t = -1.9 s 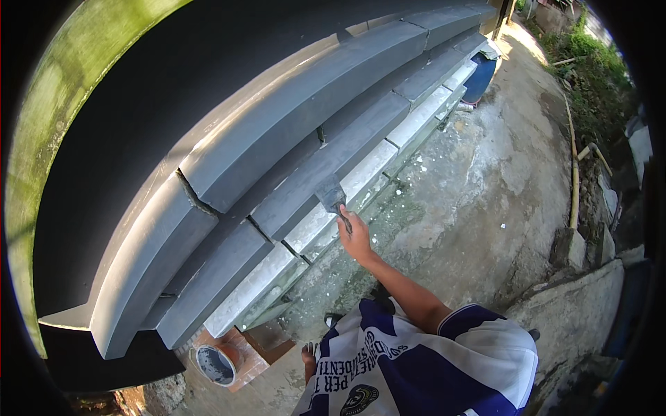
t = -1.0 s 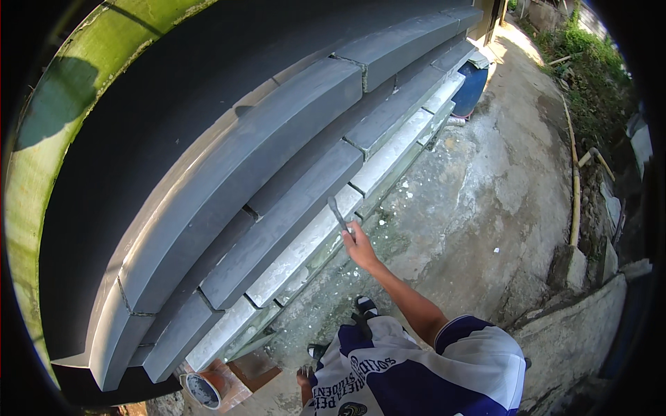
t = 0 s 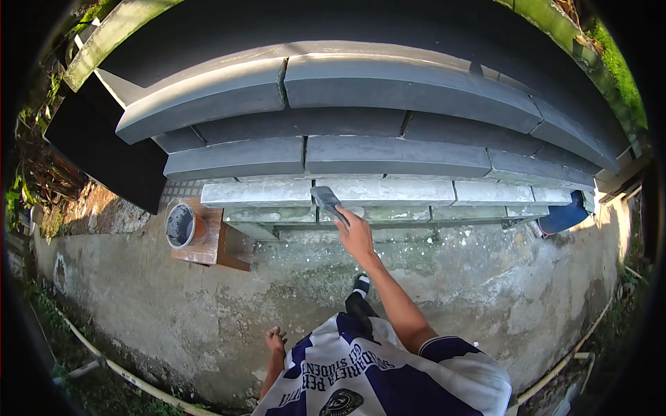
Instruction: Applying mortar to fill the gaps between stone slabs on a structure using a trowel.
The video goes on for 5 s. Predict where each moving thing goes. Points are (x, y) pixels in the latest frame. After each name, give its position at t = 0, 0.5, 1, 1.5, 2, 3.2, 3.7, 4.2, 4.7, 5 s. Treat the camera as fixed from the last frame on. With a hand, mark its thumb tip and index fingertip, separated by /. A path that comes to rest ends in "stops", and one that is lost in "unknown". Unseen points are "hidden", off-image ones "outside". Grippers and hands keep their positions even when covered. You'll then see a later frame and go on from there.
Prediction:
paintbrush coated in gray paint: (331, 205) (431, 156) (439, 158) (423, 154) (400, 149) (351, 142) (339, 153) (326, 166) (246, 249) (207, 245)
left hand: (276, 329)/(275, 329) (268, 345)/(271, 341) (267, 323)/(270, 321) (255, 305)/(258, 303) (246, 286)/(247, 285) (250, 297)/(252, 295) (258, 302)/(255, 297) (261, 308)/(262, 307) (253, 350)/(255, 349) (235, 347)/(235, 347)
right hand: (344, 217)/(347, 203) (440, 161)/(441, 153) (453, 154)/(452, 167) (426, 149)/(424, 154) (418, 156)/(423, 162) (365, 128)/(362, 141) (503, 146)/(507, 153) (314, 181)/(318, 178) (248, 244)/(249, 243) (212, 252)/(211, 246)

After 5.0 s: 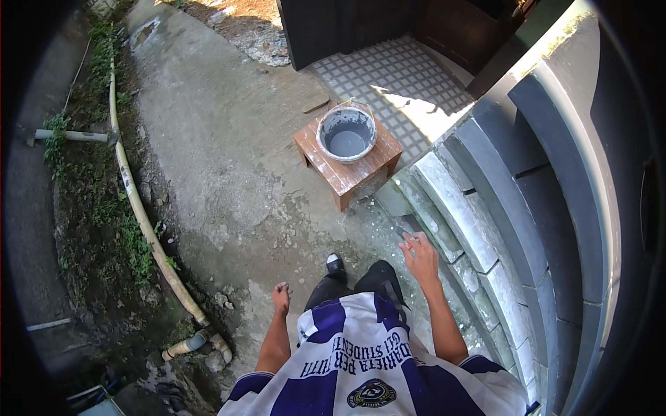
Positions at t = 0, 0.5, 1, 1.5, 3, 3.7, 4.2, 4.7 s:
paintbrush coated in gray paint: (405, 232) (366, 154) (347, 149) (339, 154) (343, 151) (344, 154) (344, 150) (342, 155)
left hand: (286, 285)/(285, 284) (267, 250)/(267, 247) (305, 184)/(307, 180) (318, 161)/(317, 162) (321, 176)/(323, 168) (310, 173)/(319, 161) (318, 164)/(321, 158) (320, 162)/(322, 160)
right hand: (404, 246)/(407, 238) (373, 156)/(376, 153) (344, 148)/(347, 147) (339, 158)/(341, 156) (347, 152)/(349, 154) (342, 159)/(345, 160) stops

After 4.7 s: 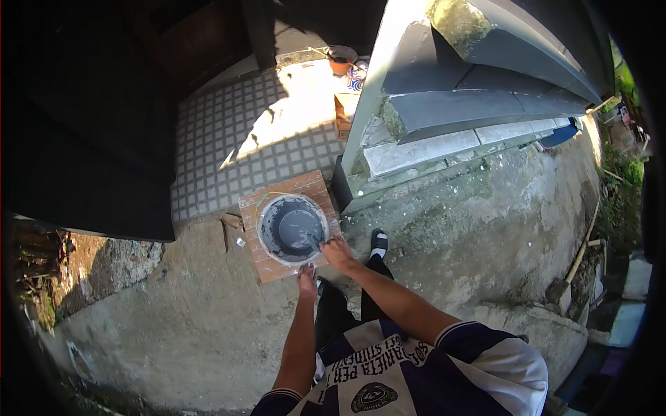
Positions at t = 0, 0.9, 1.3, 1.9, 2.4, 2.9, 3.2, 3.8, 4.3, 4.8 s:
paintbrush coated in gray paint: (316, 243) (347, 236) (432, 251) (524, 272) (539, 275) (563, 227) (574, 189) (573, 147) (573, 122) (568, 128)
left hand: (311, 267)/(305, 262) (303, 297)/(305, 293) (303, 297)/(302, 293) (380, 268)/(380, 265) (436, 239)/(435, 240) (488, 192)/(485, 193) (491, 183)/(487, 185) (489, 193)/(486, 195) (483, 190)/(482, 193) (482, 179)/(480, 177)
right hand: (324, 247)/(325, 244) (361, 261)/(355, 250) (431, 274)/(428, 270) (518, 292)/(516, 286) (534, 285)/(533, 284) (564, 236)/(559, 235) (575, 199)/(572, 198) (573, 154)/(573, 153) (571, 129)/(573, 127) (567, 135)/(568, 133)

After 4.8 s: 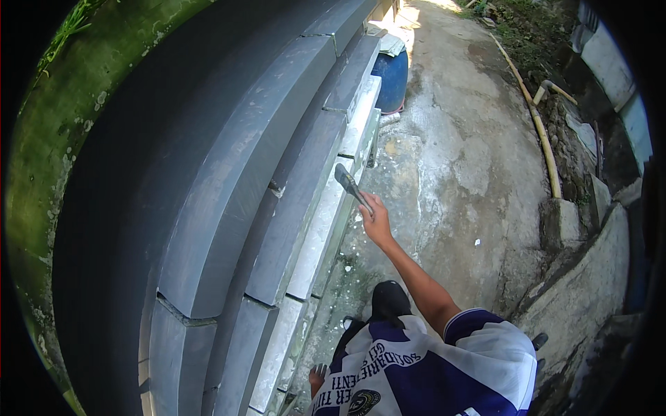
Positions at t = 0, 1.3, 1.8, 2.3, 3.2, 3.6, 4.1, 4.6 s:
paintbrush coated in gray paint: (351, 186) (337, 187) (343, 180) (359, 181) (316, 260) (327, 249) (295, 313) (330, 225)
left hand: (319, 371)/(320, 364) (328, 360)/(328, 353) (321, 357)/(322, 351) (340, 367)/(336, 361) (339, 369)/(330, 359) (329, 365)/(328, 357) (333, 367)/(332, 364) (323, 365)/(322, 358)
right hand: (359, 206)/(359, 193) (348, 213)/(348, 197) (352, 204)/(351, 190) (365, 203)/(363, 190) (338, 279)/(330, 266) (353, 269)/(346, 256) (328, 326)/(316, 316) (356, 229)/(347, 221)

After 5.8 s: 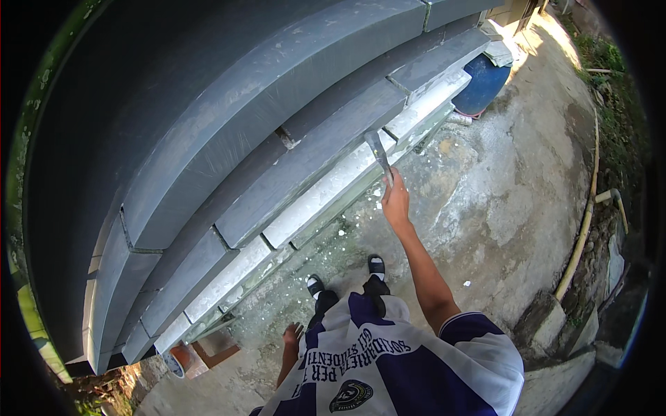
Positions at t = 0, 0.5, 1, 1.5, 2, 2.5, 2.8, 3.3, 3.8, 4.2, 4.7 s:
paintbrush coated in gray paint: (380, 155) (302, 217) (349, 173) (375, 175) (375, 157) (416, 115) (389, 133) (408, 112) (422, 127) (404, 115) (408, 115)
left hand: (292, 325)/(294, 320) (300, 335)/(301, 330) (293, 337)/(294, 333) (280, 328)/(281, 324) (296, 358)/(294, 348) (300, 315)/(299, 307) (306, 324)/(305, 318) (299, 324)/(298, 318) (306, 348)/(306, 340) (306, 330)/(304, 326) (298, 325)/(304, 322)
right hand: (390, 184)/(394, 169) (323, 246)/(317, 222) (350, 195)/(352, 180) (384, 198)/(384, 180) (375, 180)/(379, 166) (417, 135)/(420, 124) (394, 156)/(398, 140) (411, 133)/(413, 122) (421, 143)/(424, 135) (406, 137)/(409, 127) (407, 137)/(412, 127)

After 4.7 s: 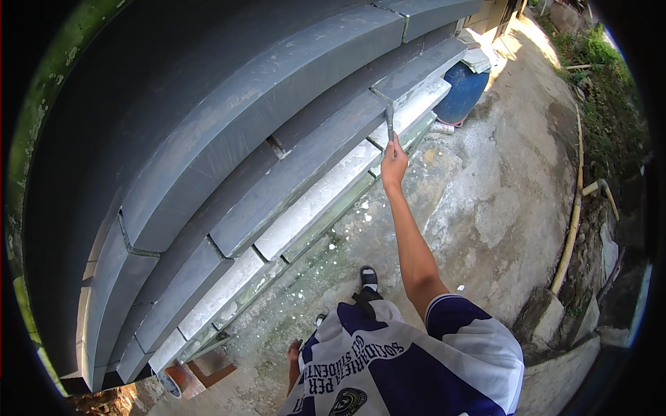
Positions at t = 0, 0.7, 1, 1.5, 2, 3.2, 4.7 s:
paintbrush coated in gray paint: (390, 124) (325, 195) (358, 164) (334, 187) (258, 254) (301, 211) (269, 254)
left hand: (294, 339)/(300, 336) (292, 339)/(291, 335) (300, 349)/(299, 342) (284, 348)/(286, 344) (285, 352)/(287, 347) (282, 350)/(283, 346) (288, 352)/(290, 348)
right hand: (391, 144)/(394, 135) (341, 206)/(338, 195) (362, 180)/(365, 169) (342, 208)/(345, 192) (271, 272)/(271, 256) (304, 232)/(313, 215) (281, 269)/(280, 253)

